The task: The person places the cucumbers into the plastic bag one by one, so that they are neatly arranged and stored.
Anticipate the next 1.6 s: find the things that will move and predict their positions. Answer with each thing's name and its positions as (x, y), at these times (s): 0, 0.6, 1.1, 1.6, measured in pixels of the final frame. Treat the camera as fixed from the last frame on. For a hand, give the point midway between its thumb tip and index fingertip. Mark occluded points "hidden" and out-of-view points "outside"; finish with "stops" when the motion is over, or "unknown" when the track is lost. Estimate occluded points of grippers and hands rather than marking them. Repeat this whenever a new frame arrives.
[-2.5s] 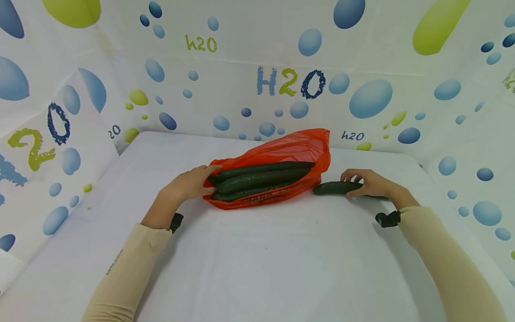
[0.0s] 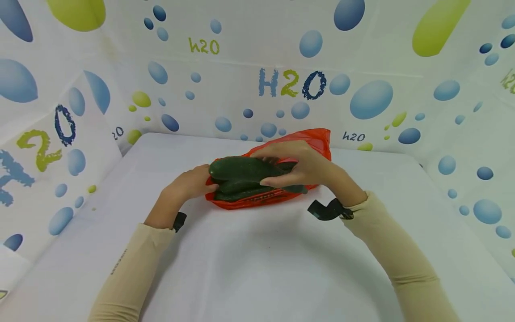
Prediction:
dark green cucumber: (256, 170) (251, 156) (261, 159) (262, 164)
right hand: (253, 172) (248, 157) (256, 159) (258, 164)

